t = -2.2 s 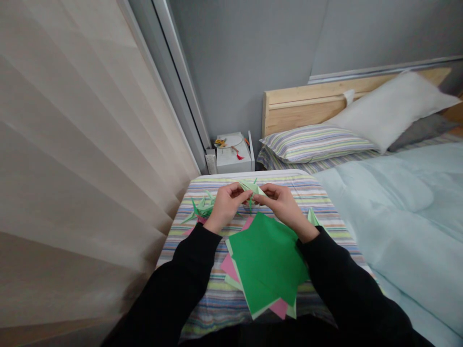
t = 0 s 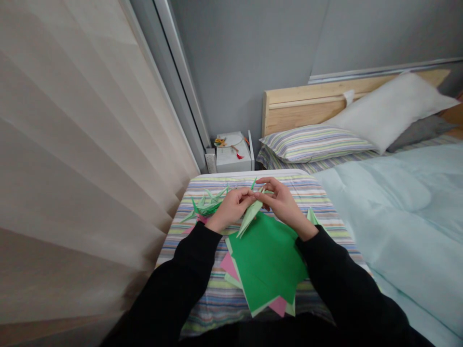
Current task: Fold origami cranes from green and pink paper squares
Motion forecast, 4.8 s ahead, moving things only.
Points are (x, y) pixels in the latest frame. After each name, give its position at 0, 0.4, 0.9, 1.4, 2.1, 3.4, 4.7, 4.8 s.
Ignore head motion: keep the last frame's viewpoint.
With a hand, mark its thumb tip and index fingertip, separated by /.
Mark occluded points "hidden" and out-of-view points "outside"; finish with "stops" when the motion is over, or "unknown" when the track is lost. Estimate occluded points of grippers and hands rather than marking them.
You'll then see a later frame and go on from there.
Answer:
light green origami crane: (252, 212) (258, 196) (258, 200) (264, 192) (256, 189) (257, 190) (260, 191) (262, 188)
left hand: (262, 196)/(256, 204) (259, 197)/(254, 197) (257, 198)/(253, 201) (263, 200)/(262, 190) (254, 190)/(252, 189) (257, 193)/(251, 195) (250, 189)/(247, 174) (251, 191)/(254, 186)
right hand: (253, 194)/(256, 186) (260, 190)/(263, 190) (256, 199)/(260, 193) (264, 186)/(274, 185) (255, 196)/(259, 193) (256, 195)/(262, 199) (258, 195)/(267, 189) (258, 194)/(269, 184)

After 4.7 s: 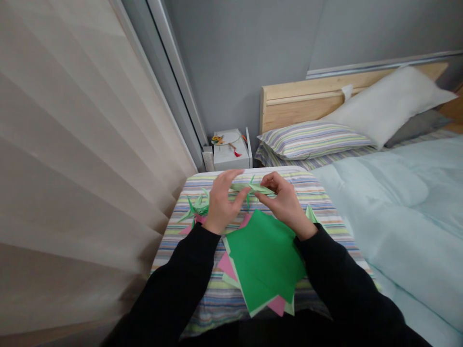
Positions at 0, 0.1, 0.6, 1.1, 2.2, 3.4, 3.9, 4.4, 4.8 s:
left hand: (247, 187)/(244, 172) (249, 189)/(252, 184) (258, 195)/(254, 192) (257, 203)/(252, 201) (259, 205)/(252, 205) (257, 205)/(254, 208) (259, 206)/(252, 209) (260, 204)/(252, 201) (260, 201)/(254, 198)
right hand: (256, 193)/(265, 187) (256, 192)/(266, 181) (255, 192)/(270, 181) (258, 197)/(262, 198) (254, 204)/(262, 197) (257, 204)/(258, 206) (255, 205)/(258, 206) (256, 201)/(264, 194) (257, 196)/(265, 191)

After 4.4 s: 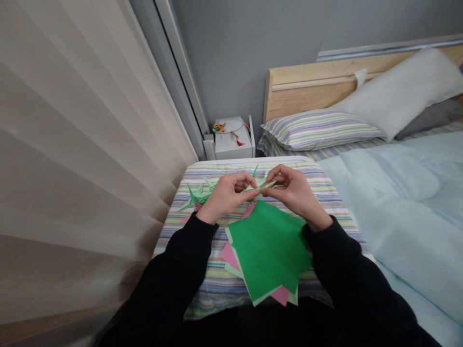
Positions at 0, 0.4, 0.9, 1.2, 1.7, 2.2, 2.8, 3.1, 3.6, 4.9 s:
light green origami crane: (262, 186) (261, 184) (262, 183) (255, 176) (254, 178) (250, 193) (250, 193) (250, 195) (250, 196) (256, 198)
left hand: (264, 194)/(256, 191) (265, 191)/(258, 188) (263, 192)/(258, 190) (260, 182)/(251, 176) (258, 178)/(253, 176) (256, 179)/(250, 176) (258, 180)/(251, 173) (257, 180)/(250, 173) (257, 178)/(249, 172) (260, 182)/(255, 184)
right hand: (260, 191)/(269, 184) (262, 186)/(271, 180) (267, 173)/(269, 175) (256, 184)/(261, 181) (255, 183)/(260, 187) (252, 186)/(257, 193) (250, 189)/(255, 196) (249, 189)/(255, 196) (249, 188)/(257, 195) (254, 184)/(259, 189)

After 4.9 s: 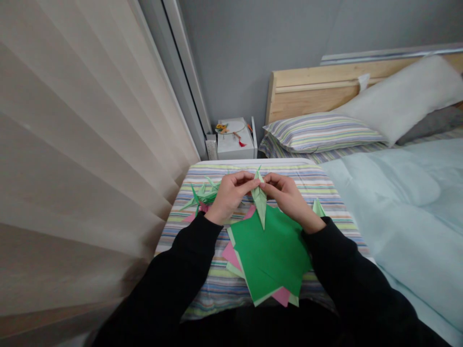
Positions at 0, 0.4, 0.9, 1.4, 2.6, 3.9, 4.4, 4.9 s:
left hand: (264, 182)/(258, 184) (261, 180)/(257, 183) (260, 177)/(256, 183) (251, 169)/(251, 175) (261, 179)/(257, 180) (258, 178)/(255, 182) (260, 180)/(258, 181) (261, 181)/(259, 183)

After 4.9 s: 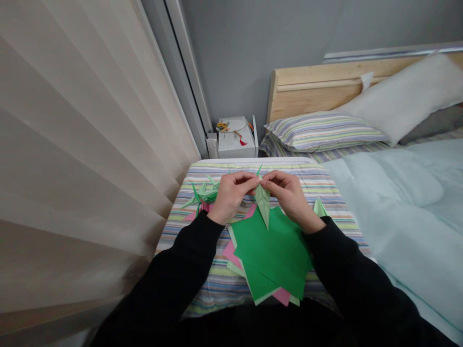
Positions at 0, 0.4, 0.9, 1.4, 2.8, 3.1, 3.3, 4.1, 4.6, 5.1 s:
light green origami crane: (263, 200) (263, 201) (259, 186) (256, 186) (260, 184) (259, 183) (259, 184) (266, 190) (265, 176) (261, 172)
left hand: (263, 180)/(260, 181) (261, 178)/(258, 182) (256, 171)/(250, 174) (260, 174)/(251, 185) (263, 180)/(250, 189) (262, 178)/(251, 186) (262, 175)/(251, 184) (260, 177)/(255, 178) (242, 159)/(247, 172) (261, 177)/(257, 179)
right hand: (260, 182)/(263, 185) (256, 184)/(259, 189) (255, 185)/(260, 188) (257, 184)/(259, 188) (255, 190)/(257, 195) (255, 192)/(256, 191) (259, 183)/(262, 185) (257, 185)/(265, 196) (264, 179)/(264, 186) (268, 179)/(260, 164)

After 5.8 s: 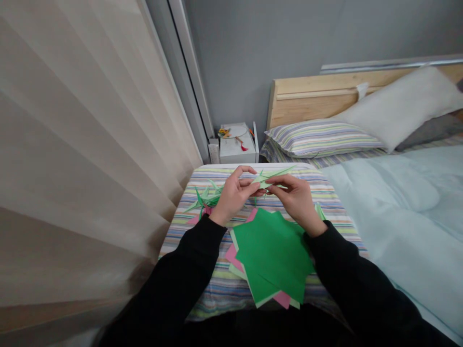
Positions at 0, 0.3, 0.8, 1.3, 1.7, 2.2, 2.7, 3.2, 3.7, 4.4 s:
left hand: (265, 184)/(257, 175) (271, 191)/(267, 186) (268, 189)/(262, 185) (265, 186)/(260, 187) (269, 186)/(258, 187) (271, 188)/(256, 189) (255, 179)/(242, 168) (262, 182)/(245, 172) (262, 187)/(261, 178) (262, 184)/(253, 177)
right hand: (266, 187)/(266, 184) (267, 187)/(271, 185) (269, 183)/(272, 186) (266, 189)/(271, 185) (267, 187)/(272, 188) (267, 187)/(274, 191) (285, 175)/(295, 163) (266, 189)/(264, 188) (263, 190)/(266, 195) (266, 190)/(268, 196)

